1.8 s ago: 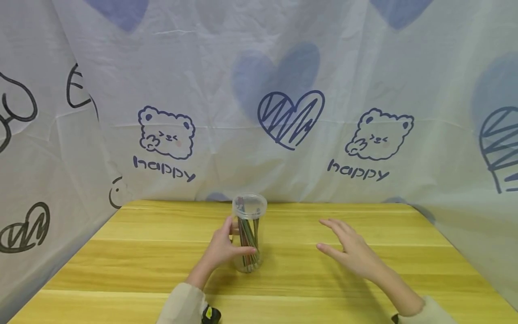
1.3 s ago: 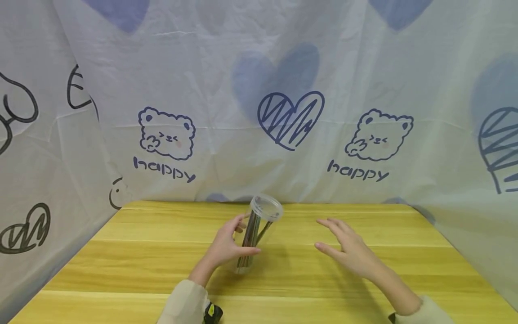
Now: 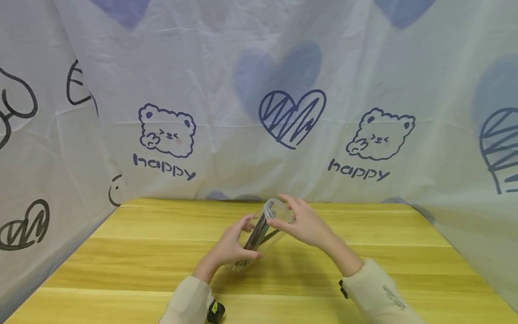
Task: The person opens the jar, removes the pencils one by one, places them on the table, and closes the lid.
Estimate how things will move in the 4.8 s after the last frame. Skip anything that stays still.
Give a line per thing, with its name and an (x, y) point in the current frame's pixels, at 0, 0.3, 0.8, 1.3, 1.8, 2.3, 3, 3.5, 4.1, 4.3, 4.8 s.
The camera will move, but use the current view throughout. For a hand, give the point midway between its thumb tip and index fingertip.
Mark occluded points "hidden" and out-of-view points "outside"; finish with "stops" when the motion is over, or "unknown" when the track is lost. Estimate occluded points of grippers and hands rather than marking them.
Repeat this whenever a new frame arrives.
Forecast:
clear round plastic lid: (278, 212) (277, 213) (275, 211) (274, 212) (272, 212) (269, 212) stops
right hand: (270, 206) (266, 206) (264, 208) (264, 210) (260, 208) (257, 207) (258, 211) (258, 204) (258, 208) stops

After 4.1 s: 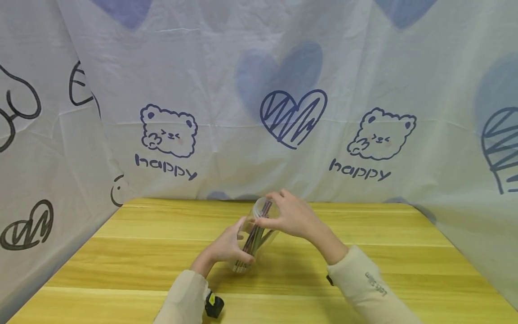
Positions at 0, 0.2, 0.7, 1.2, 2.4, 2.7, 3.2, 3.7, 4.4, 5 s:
clear plastic pencil jar: (255, 238) (255, 237) (254, 238) (254, 238) (256, 238) (257, 238) (256, 239) (254, 239) (253, 238) (244, 238)

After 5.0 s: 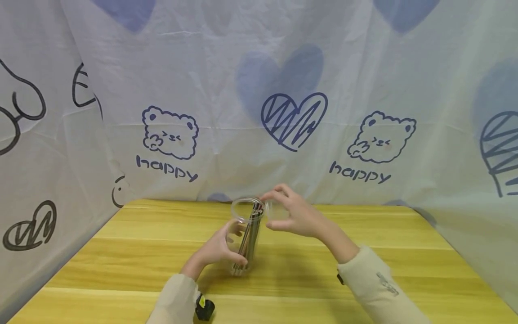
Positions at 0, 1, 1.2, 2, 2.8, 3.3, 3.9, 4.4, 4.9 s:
clear round plastic lid: (268, 211) (292, 217) (294, 221) (294, 231) (287, 237) (287, 240) (288, 240) (287, 239) (283, 239)
left hand: (246, 235) (239, 235) (239, 233) (234, 226) (228, 214) (226, 203) (230, 207) stops
right hand: (262, 209) (285, 210) (287, 213) (294, 228) (290, 238) (292, 240) (292, 240) (290, 238) (286, 238)

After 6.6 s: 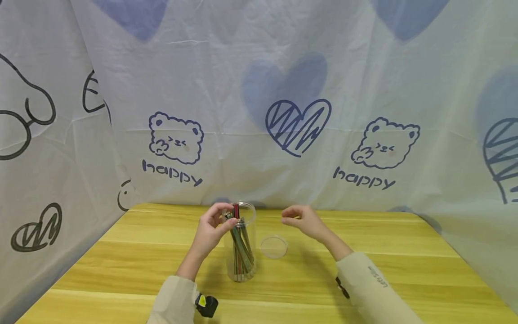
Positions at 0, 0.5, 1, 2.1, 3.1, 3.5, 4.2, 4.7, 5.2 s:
dark blue pencil: hidden hidden hidden hidden hidden (249, 235) (251, 218) (258, 197) (272, 185)
right hand: (278, 215) (270, 204) (259, 200) (240, 215) (241, 220) (243, 215) (254, 192) (264, 177) (281, 166)

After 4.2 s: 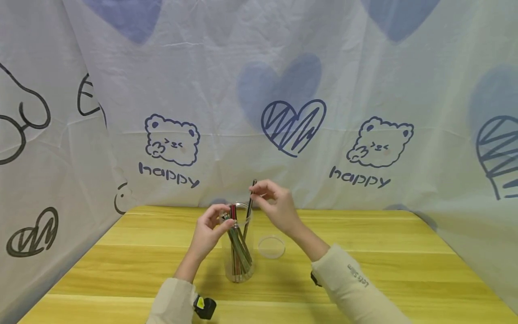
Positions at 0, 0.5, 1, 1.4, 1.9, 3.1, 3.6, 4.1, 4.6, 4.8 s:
dark blue pencil: (248, 218) (254, 197) (268, 184) (277, 183) (282, 198) (289, 233) (291, 243) (290, 251) (292, 258) (293, 262)
right hand: (250, 192) (260, 177) (276, 166) (287, 162) (289, 170) (291, 198) (290, 208) (288, 216) (287, 223) (287, 226)

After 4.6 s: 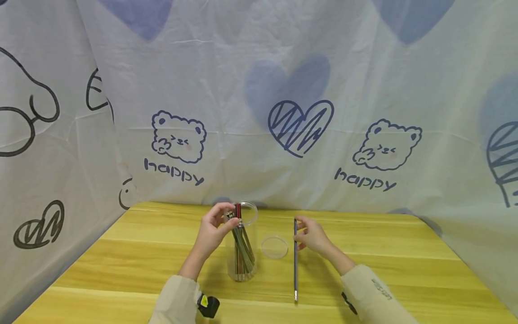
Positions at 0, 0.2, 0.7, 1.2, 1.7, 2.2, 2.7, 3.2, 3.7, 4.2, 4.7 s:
dark blue pencil: (295, 259) (296, 262) (297, 272) (294, 281) (294, 284) stops
right hand: (291, 223) (291, 227) (290, 236) (288, 246) (287, 249) (287, 250) (285, 237) (284, 222) (278, 210) (263, 204) (246, 206)

